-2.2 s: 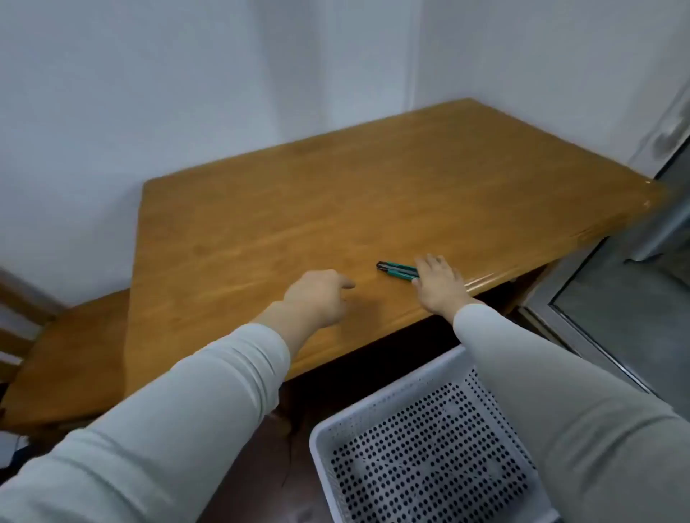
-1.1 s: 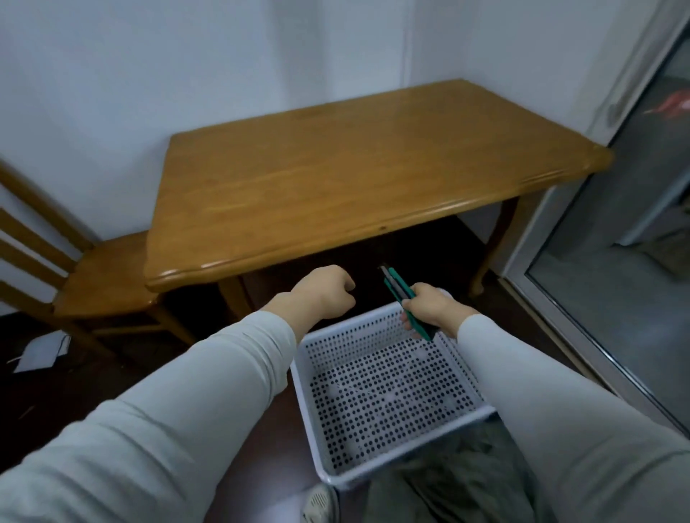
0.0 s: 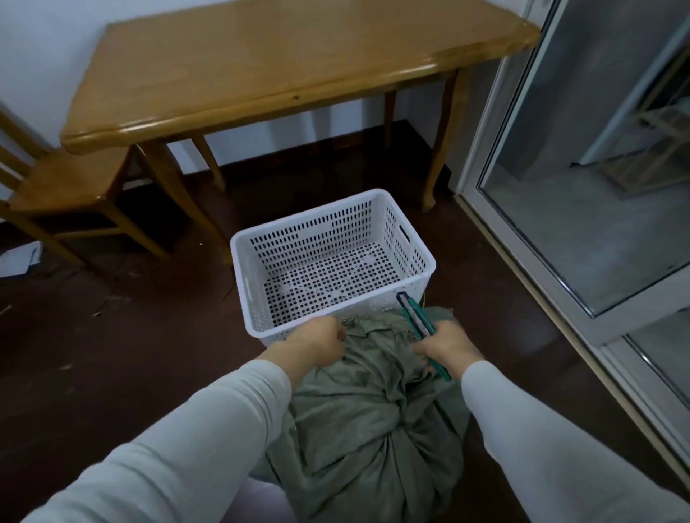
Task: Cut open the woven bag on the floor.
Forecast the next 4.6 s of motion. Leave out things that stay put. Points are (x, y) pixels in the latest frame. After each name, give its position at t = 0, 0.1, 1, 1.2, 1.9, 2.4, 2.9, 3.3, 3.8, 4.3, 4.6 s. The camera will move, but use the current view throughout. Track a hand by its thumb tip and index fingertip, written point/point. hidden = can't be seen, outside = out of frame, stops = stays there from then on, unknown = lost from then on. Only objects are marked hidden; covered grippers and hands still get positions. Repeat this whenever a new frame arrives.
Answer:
green and black utility knife: (425, 334) (431, 348) (421, 370) (413, 375) (392, 380) (398, 381) (411, 375) (409, 383) (410, 383) (420, 370) (417, 372)
green woven bag: (372, 421) (372, 421) (377, 412) (375, 418) (366, 420) (369, 429) (370, 430) (373, 436) (374, 435) (373, 429) (373, 428)
left hand: (337, 346)/(344, 348) (358, 361)/(358, 365) (392, 391)/(380, 383) (389, 372)/(379, 374) (373, 374)/(360, 361) (378, 401)/(376, 364) (385, 401)/(375, 364) (381, 370)/(369, 368) (376, 361)/(364, 363) (379, 394)/(392, 383) (383, 380)/(383, 374)
right hand: (412, 353)/(418, 343) (419, 365)/(426, 357) (408, 379)/(409, 367) (393, 380)/(399, 377) (381, 394)/(385, 385) (396, 391)/(388, 371) (409, 365)/(404, 375) (385, 388)/(395, 380) (383, 396)/(397, 391) (390, 381)/(408, 366) (387, 387)/(401, 366)

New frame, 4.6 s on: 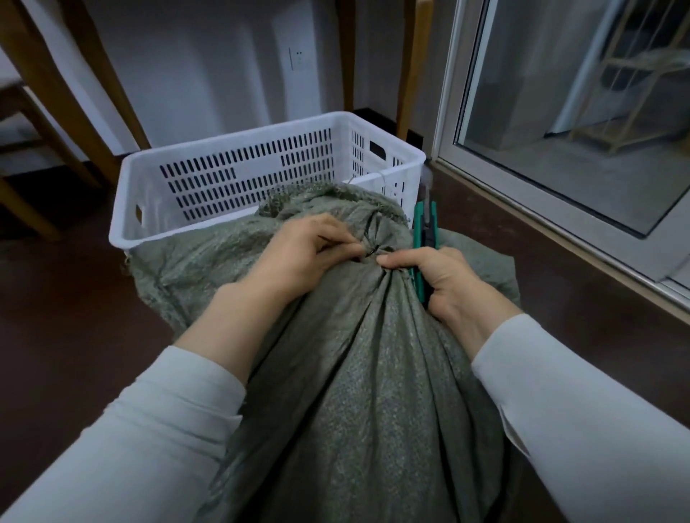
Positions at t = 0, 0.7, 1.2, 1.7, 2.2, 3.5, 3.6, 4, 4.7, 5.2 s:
green and black utility knife: (425, 239) (395, 251) (390, 283) (401, 271) (409, 266) (415, 298) (425, 295) (400, 342) (387, 344) (383, 343)
green woven bag: (345, 350) (338, 354) (342, 369) (344, 367) (350, 363) (344, 374) (346, 374) (341, 370) (341, 372) (340, 376)
black zip tie: hidden hidden (333, 273) (350, 271) (359, 254) (353, 277) (347, 271) (340, 266) (343, 259) (352, 264)
left hand: (360, 250)/(359, 246) (356, 234)/(349, 233) (353, 284)/(335, 292) (348, 292)/(354, 279) (372, 269)/(363, 265) (361, 283)/(341, 297) (361, 274)/(339, 290) (354, 266)/(335, 289) (352, 261)/(335, 277) (360, 270)/(340, 288)
right hand: (368, 267)/(392, 256) (346, 289)/(363, 271) (360, 320)/(371, 301) (367, 310)/(383, 288) (373, 302)/(395, 282) (372, 288)/(381, 306) (382, 284)/(386, 301) (389, 311)/(372, 319) (386, 356)/(377, 294) (376, 345)/(379, 293)

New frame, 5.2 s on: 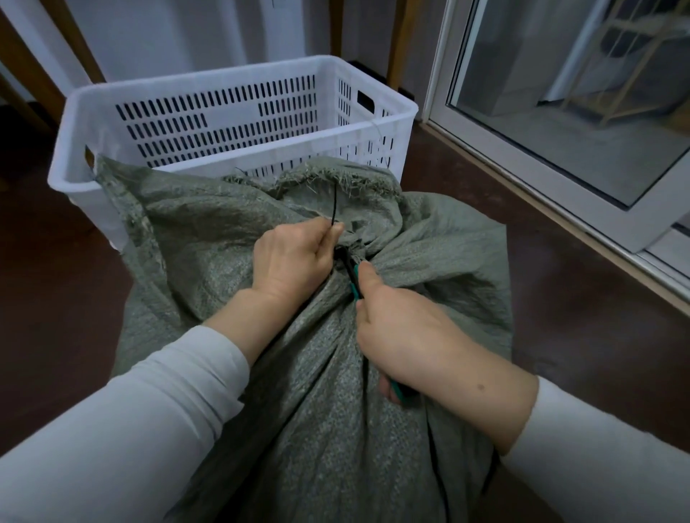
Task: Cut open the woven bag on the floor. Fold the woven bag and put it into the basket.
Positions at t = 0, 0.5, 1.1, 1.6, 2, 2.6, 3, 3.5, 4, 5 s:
green and black utility knife: (364, 302) (354, 300) (353, 318) (357, 337) (445, 278) (550, 299) (684, 361) outside outside outside
green woven bag: (318, 340) (312, 339) (312, 342) (315, 342) (343, 345) stops
black zip tie: (333, 216) (325, 219) (323, 224) (335, 223) (293, 188) (435, 271) (576, 341) outside outside hidden
left hand: (342, 222)/(319, 243) (337, 219)/(319, 240) (332, 227)/(316, 249) (341, 219)/(324, 248) (278, 165)/(299, 186) (463, 204)/(479, 219) (590, 285)/(619, 307) outside outside outside
right hand: (356, 304)/(362, 248) (344, 296)/(352, 250) (342, 317)/(348, 263) (342, 306)/(347, 289) (400, 256)/(406, 281) (515, 264)/(492, 293) (624, 354)/(609, 341) outside outside outside

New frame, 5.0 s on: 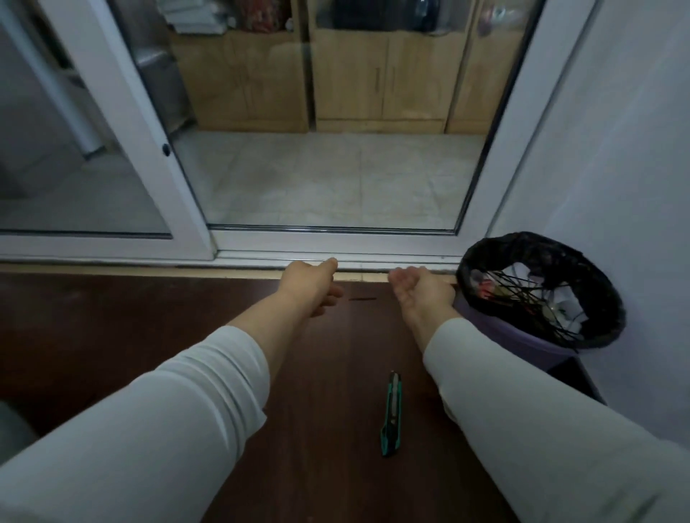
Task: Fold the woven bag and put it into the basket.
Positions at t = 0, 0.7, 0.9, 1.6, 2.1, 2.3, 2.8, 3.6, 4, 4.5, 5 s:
green woven bag: (13, 431) (13, 431) outside outside outside outside hidden outside outside outside hidden
left hand: (334, 259)/(336, 278) outside unknown
right hand: (414, 272)/(407, 266) outside outside outside outside outside unknown

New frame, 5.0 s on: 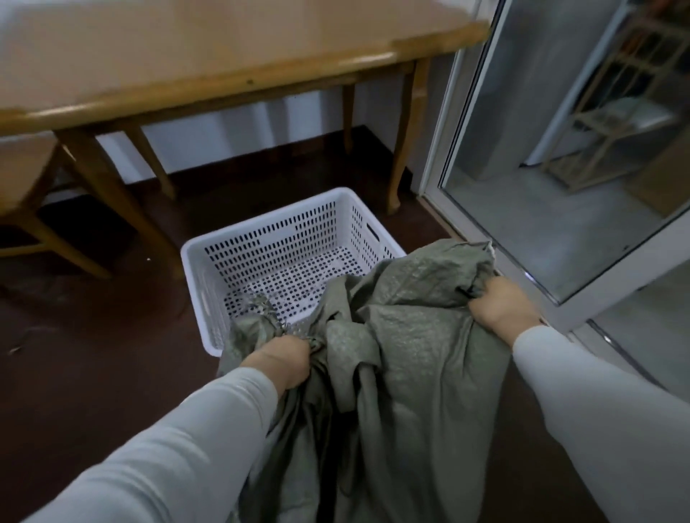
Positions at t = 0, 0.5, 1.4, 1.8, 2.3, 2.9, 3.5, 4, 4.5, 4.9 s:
green woven bag: (383, 383) (312, 222) (326, 110) (314, 172) (303, 169) (315, 206) (307, 193) (290, 125) (271, 141) (245, 110)
left hand: (302, 357)/(301, 353) (144, 201)/(158, 219) (245, 134)/(246, 132) (262, 149)/(260, 149) (261, 177)/(263, 173) (252, 220)/(252, 248) (228, 219)/(204, 205) (275, 158)/(253, 123) (214, 115)/(227, 119) (194, 83)/(193, 89)
right hand: (477, 300)/(478, 297) outside outside (353, 46)/outside (310, 139)/(311, 144) (315, 174)/(315, 176) (256, 177)/(293, 177) (333, 20)/(330, 16) (325, 116)/(335, 110) (311, 24)/(323, 41)

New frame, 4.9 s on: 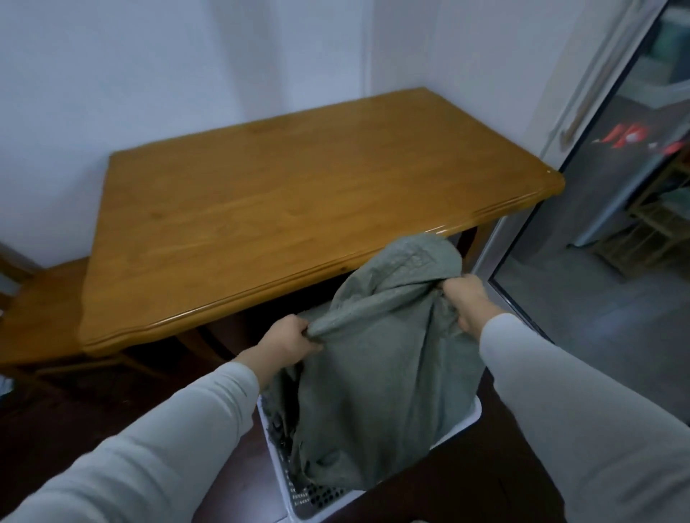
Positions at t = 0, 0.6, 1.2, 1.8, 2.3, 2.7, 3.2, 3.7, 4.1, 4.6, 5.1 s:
green woven bag: (372, 372) (392, 365) (394, 379) (413, 392) (399, 382) (395, 381) (422, 355) (442, 342) (449, 333) (452, 361) (449, 343)
left hand: (323, 344)/(317, 338) (324, 318)/(315, 313) (401, 323)/(364, 287) (393, 332)/(386, 342) (403, 377)/(375, 346) (382, 397)/(354, 357) (368, 348)/(344, 338) (379, 325)/(368, 318) (370, 309)/(363, 304) (414, 339)/(349, 297) (407, 283)/(386, 282)
right hand: (434, 283)/(438, 282) (435, 222)/(441, 210) (375, 278)/(377, 268) (400, 362)/(365, 314) (399, 341)/(406, 343) (420, 352)/(418, 352) (431, 286)/(423, 286) (450, 253)/(447, 247) (448, 224)/(442, 218) (445, 275)/(439, 274) (493, 310)/(485, 270)

